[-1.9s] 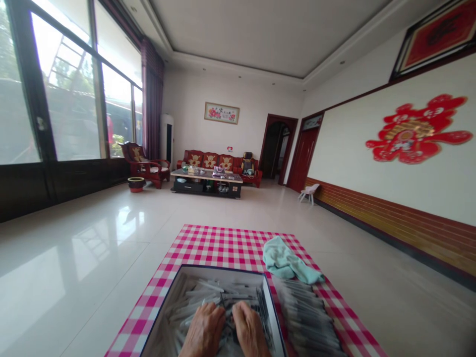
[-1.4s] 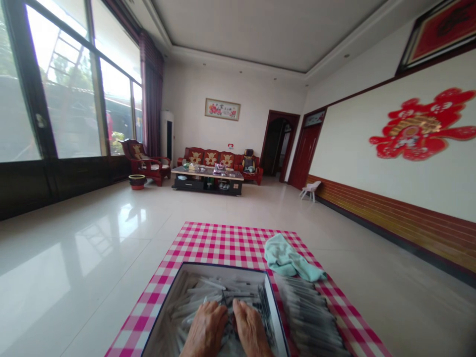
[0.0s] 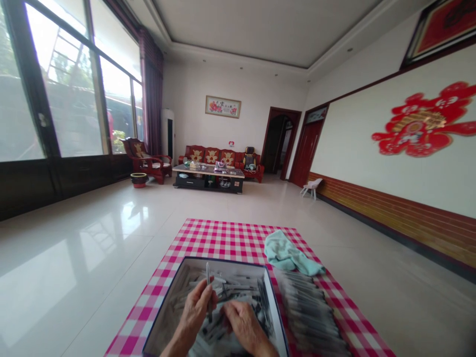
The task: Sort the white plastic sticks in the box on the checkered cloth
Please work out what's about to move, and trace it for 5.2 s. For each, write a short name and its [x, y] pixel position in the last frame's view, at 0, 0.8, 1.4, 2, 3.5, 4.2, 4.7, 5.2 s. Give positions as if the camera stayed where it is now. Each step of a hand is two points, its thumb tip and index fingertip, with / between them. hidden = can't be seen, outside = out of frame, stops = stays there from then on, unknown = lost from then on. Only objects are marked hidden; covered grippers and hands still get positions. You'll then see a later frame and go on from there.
translucent white pen with black tip: [208, 282] [221, 289] [223, 288] [225, 295] [233, 301] [233, 306] [233, 306] [235, 300]
left hand: [214, 284]/[218, 281] [219, 294]/[222, 285] [217, 295]/[222, 294] [221, 299]/[226, 299] [230, 309]/[230, 321] [226, 309]/[226, 322] [221, 313]/[227, 321] [223, 311]/[230, 313]
right hand: [227, 301]/[223, 323] [250, 335]/[239, 333] [248, 352]/[237, 351] [246, 331]/[240, 330] [241, 301]/[237, 297] [238, 299]/[237, 301] [239, 299]/[238, 304] unknown

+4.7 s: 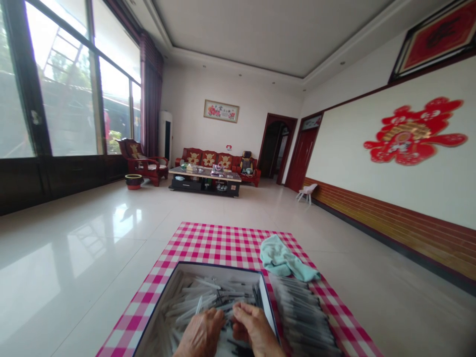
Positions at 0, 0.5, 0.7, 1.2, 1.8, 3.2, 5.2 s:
translucent white pen with black tip: [228, 314] [230, 308] [230, 303] [273, 279] [293, 289] hidden hidden
left hand: [215, 322]/[221, 330] [217, 320]/[225, 322] [219, 319]/[231, 296] [219, 312]/[219, 283] [219, 313]/[222, 293] [212, 318]/[220, 314] [209, 312]/[213, 307]

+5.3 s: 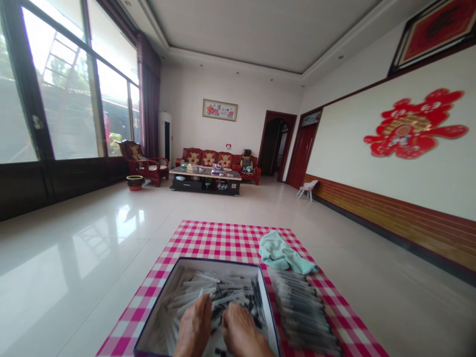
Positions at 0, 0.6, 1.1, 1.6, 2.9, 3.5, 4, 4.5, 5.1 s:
translucent white pen barrel: hidden [241, 285] [238, 281] [238, 278] hidden [225, 300] [224, 303] [223, 307] [224, 310]
left hand: [208, 302]/[212, 299] [211, 304]/[217, 294] [215, 305]/[221, 298] [219, 307]/[225, 298] [214, 300]/[218, 294] [221, 307]/[227, 308] [222, 312]/[224, 323] [219, 310]/[219, 324] [219, 313]/[222, 320]
right hand: [231, 325]/[222, 323] [246, 276]/[246, 275] [244, 271]/[247, 273] [240, 275]/[244, 268] [226, 334]/[218, 333] [230, 296]/[225, 293] [227, 303]/[222, 304] [228, 305]/[222, 304] [227, 295]/[228, 316]

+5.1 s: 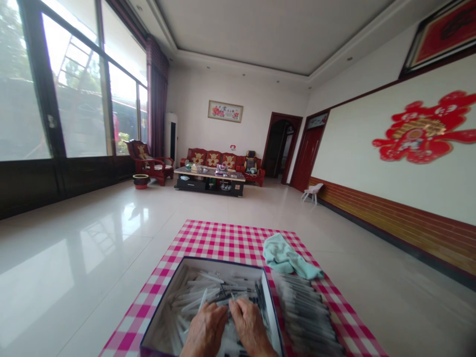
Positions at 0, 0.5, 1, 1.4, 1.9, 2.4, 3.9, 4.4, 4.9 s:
translucent white pen barrel: [228, 311] [230, 313] [230, 313] [231, 312] [230, 312] [229, 313] hidden [208, 303] [230, 301]
left hand: [223, 315]/[226, 322] [224, 314]/[226, 324] [224, 314]/[226, 324] [223, 314]/[227, 323] [223, 317]/[226, 324] [223, 317]/[226, 326] [212, 303]/[217, 295] [206, 288]/[207, 287] [219, 311]/[230, 299]
right hand: [232, 297]/[232, 318] [233, 300]/[233, 319] [234, 301]/[234, 318] [235, 299]/[234, 317] [235, 301]/[235, 319] [235, 301]/[235, 321] [242, 309]/[237, 316] [223, 321]/[215, 329] [234, 306]/[229, 310]

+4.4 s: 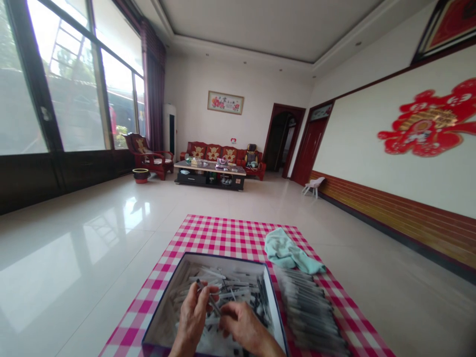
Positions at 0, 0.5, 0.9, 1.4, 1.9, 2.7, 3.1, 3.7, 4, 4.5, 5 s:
translucent white pen barrel: [210, 299] [232, 297] [233, 300] [234, 303] [236, 307] [238, 303] [237, 306] [235, 311] [237, 316] [236, 315] [236, 297]
left hand: [208, 285]/[209, 283] [221, 307]/[232, 295] [219, 304]/[226, 294] [220, 302]/[227, 288] [225, 307]/[234, 295] [229, 311]/[237, 307] [229, 313]/[235, 316] [230, 312]/[229, 329] [233, 317]/[231, 335] [231, 318]/[232, 332] [227, 311]/[236, 296]
right hand: [226, 316]/[218, 325] [237, 303]/[231, 305] [235, 325]/[228, 318] [240, 295]/[238, 293] [247, 290]/[247, 289] [243, 297]/[242, 294] [242, 299]/[242, 298] [239, 293]/[241, 314] [234, 299]/[240, 316] [236, 297]/[239, 317] [239, 296]/[233, 308]

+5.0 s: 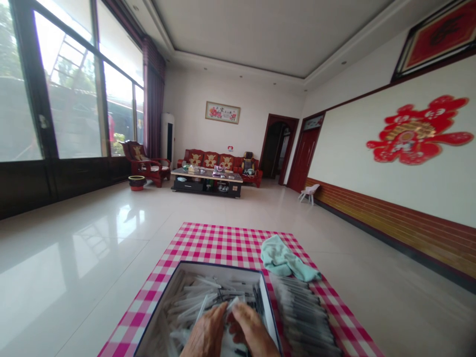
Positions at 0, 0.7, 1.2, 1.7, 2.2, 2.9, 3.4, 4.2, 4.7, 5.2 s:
translucent white pen barrel: [231, 306] [265, 284] [289, 279] hidden hidden hidden hidden hidden hidden hidden
left hand: [222, 321]/[231, 305] [224, 320]/[228, 299] [223, 320]/[227, 304] [225, 323]/[225, 304] [209, 306]/[214, 295] [213, 309]/[219, 302] [221, 313]/[226, 308] [219, 319]/[224, 303] [223, 316]/[230, 302] [223, 317]/[229, 305]
right hand: [234, 305]/[228, 317] [271, 277]/[267, 274] [292, 280]/[286, 278] [295, 281]/[285, 279] [242, 305]/[235, 305] [227, 306]/[221, 307] [244, 300]/[241, 300] [243, 319]/[241, 316] [249, 294]/[255, 277] [246, 287]/[260, 273]

